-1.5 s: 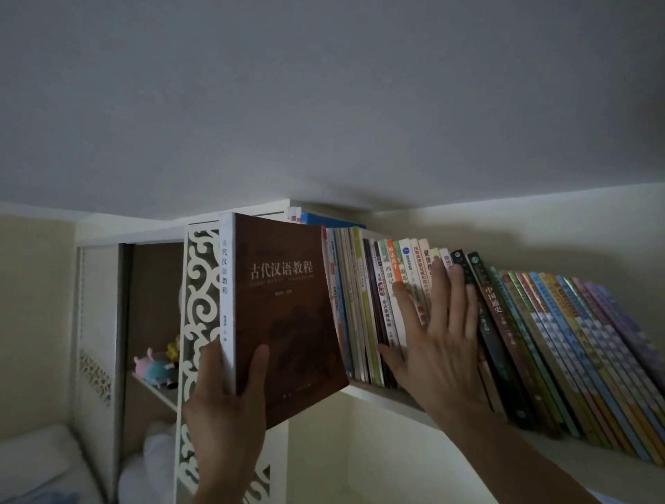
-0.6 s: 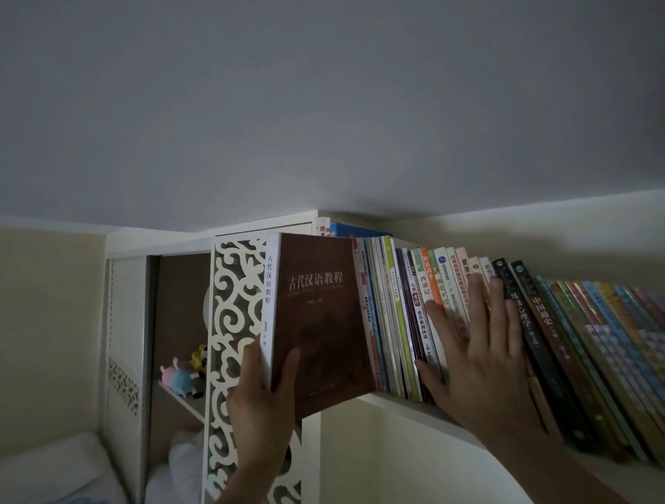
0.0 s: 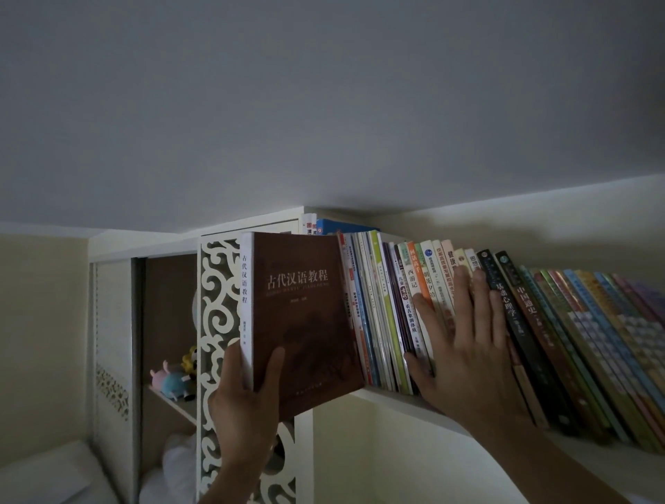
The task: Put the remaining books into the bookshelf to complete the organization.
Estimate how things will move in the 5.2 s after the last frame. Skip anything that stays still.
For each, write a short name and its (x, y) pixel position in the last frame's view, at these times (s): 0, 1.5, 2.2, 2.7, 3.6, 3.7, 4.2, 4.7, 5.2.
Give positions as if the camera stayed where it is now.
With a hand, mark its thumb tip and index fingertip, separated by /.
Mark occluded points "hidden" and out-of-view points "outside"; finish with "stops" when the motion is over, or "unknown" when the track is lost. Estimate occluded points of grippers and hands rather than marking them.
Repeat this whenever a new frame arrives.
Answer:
brown Chinese language textbook: (299, 322) (325, 317) (367, 321) (340, 358) (335, 328) (336, 328) (354, 335) (380, 351) (391, 302)
row of assorted leaning books: (504, 338) (521, 332) (553, 333) (553, 337) (555, 336) (554, 336) (554, 337) (547, 335) (547, 332)
left hand: (283, 356)/(261, 357) (315, 357)/(283, 365) (339, 347)/(326, 339) (313, 352)/(306, 332) (309, 299)/(283, 271) (311, 300)/(284, 273) (326, 309)/(308, 288) (355, 340)/(327, 321) (369, 302)/(344, 292)
right hand: (414, 345)/(431, 292) (413, 329)/(408, 296) (446, 325)/(446, 302) (438, 325)/(432, 279) (441, 328)/(436, 285) (444, 328)/(441, 292) (437, 327)/(432, 287) (435, 318)/(433, 303) (430, 319)/(429, 296)

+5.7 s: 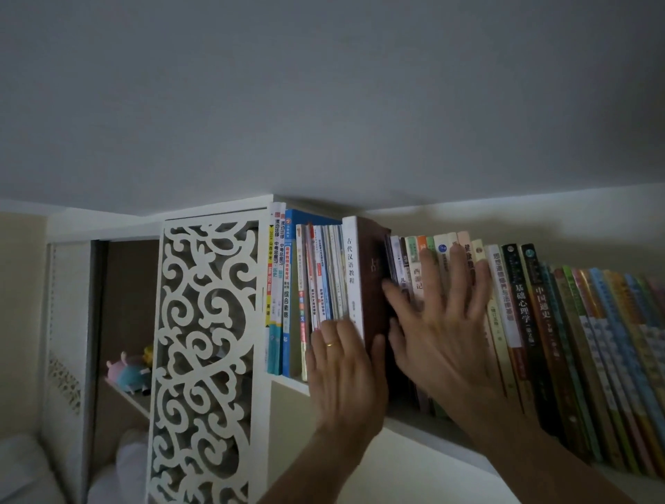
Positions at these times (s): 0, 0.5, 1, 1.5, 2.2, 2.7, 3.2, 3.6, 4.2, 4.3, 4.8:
brown Chinese language textbook: (364, 301) (359, 264) (359, 305) (359, 305) (359, 305) (359, 305) (359, 305) (359, 305) (359, 305) (359, 305) hidden
white paperback with dark green illustration: hidden hidden hidden hidden (322, 321) (330, 338) (320, 385) (314, 406) (343, 407) (348, 409) (364, 312)
row of assorted leaning books: (519, 338) (509, 332) (503, 329) (508, 332) (513, 338) (506, 340) (506, 342) (506, 341) (508, 339) (510, 339) (508, 334)
left hand: (378, 337)/(355, 326) (402, 336)/(383, 287) (358, 307)/(351, 278) (370, 332)/(352, 302) (306, 337)/(298, 327) (305, 364)/(297, 344) (284, 365)/(293, 353) (307, 313)/(310, 302) (320, 343)/(323, 327) (323, 346)/(326, 335) (347, 288)/(344, 285)
right hand: (399, 322)/(405, 277) (394, 322)/(404, 275) (374, 347)/(399, 285) (393, 342)/(400, 283) (384, 352)/(397, 281) (382, 345)/(382, 278) (386, 332)/(377, 282) (375, 327)/(372, 280) (384, 315)/(401, 327) (386, 316)/(404, 323) (393, 332)/(403, 320)

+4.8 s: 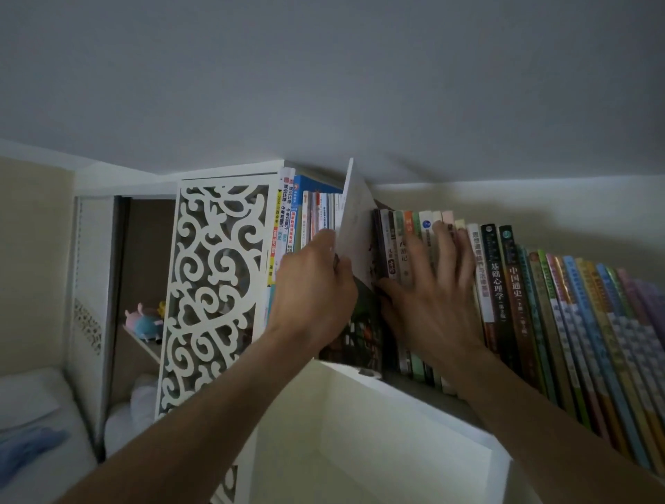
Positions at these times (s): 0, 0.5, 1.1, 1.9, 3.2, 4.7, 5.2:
brown Chinese language textbook: hidden hidden (353, 220) (390, 288) stops
white paperback with dark green illustration: (355, 275) (362, 259) (366, 254) hidden hidden hidden hidden
left hand: (341, 251)/(340, 249) (385, 287)/(349, 241) (390, 292)/(360, 240) outside outside outside outside
right hand: (384, 301)/(395, 290) (397, 296)/(406, 261) (377, 311)/(394, 264) outside outside outside outside

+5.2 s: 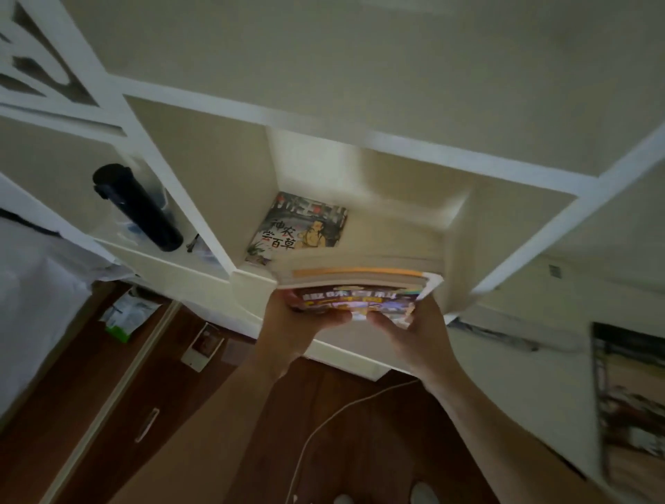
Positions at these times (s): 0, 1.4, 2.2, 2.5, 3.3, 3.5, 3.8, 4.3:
purple children's encyclopedia: (351, 302) outside outside outside hidden hidden hidden hidden
stack of books with orange and white textbook: (359, 274) (616, 500) (627, 384) stops
left hand: (348, 319)/(339, 288) outside outside/(664, 409) (634, 411)/(623, 389) unknown
right hand: (365, 312)/(386, 283) outside outside outside unknown

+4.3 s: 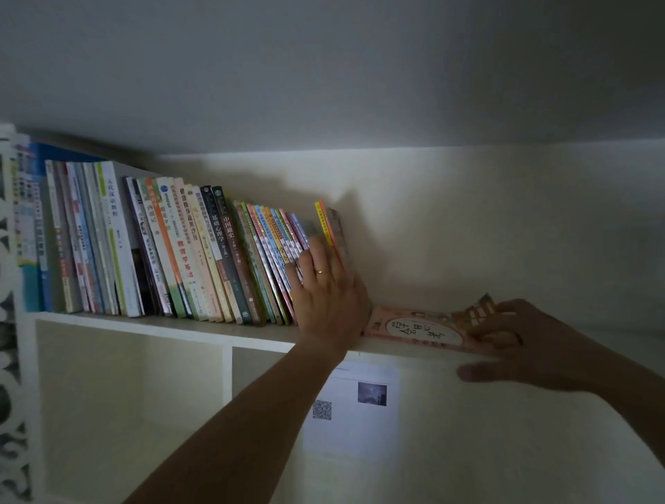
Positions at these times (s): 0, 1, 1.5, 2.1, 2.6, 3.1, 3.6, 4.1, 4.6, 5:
purple children's encyclopedia: (335, 247) (323, 266) stops
thin pink book: (428, 327) (336, 263) (326, 260) (328, 260) (332, 271) stops
left hand: (349, 273)/(321, 245) (338, 287)/(310, 250) (312, 290)/(297, 239) (310, 313)/(300, 272) (283, 373)/(281, 342) outside outside outside outside outside
right hand: (459, 378)/(460, 346) (335, 301)/(340, 288) (322, 329)/(325, 281) (319, 322)/(342, 304) (348, 375)/(361, 347) outside outside outside outside outside

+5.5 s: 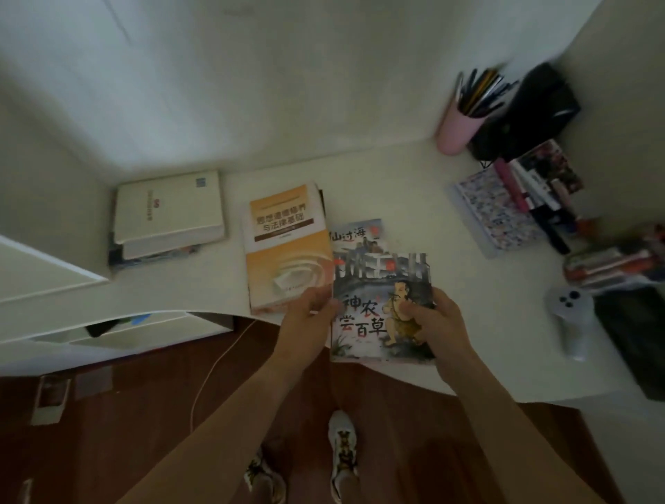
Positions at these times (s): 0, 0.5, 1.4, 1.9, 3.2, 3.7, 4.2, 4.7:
stack of books with orange and white textbook: (288, 249) (289, 249) (231, 204) (366, 208) (278, 108) hidden hidden hidden
gray Shennong picture book: (381, 308) (365, 259) (349, 274) (349, 274) (349, 274) hidden hidden hidden
left hand: (336, 299)/(337, 294) (280, 254)/(254, 274) (207, 220)/(197, 202) (317, 249)/(309, 213) (206, 165)/(170, 25) unknown
right hand: (403, 305)/(407, 293) (373, 255)/(381, 251) (325, 211)/(348, 205) (371, 236)/(374, 197) (318, 120)/(324, 1) unknown

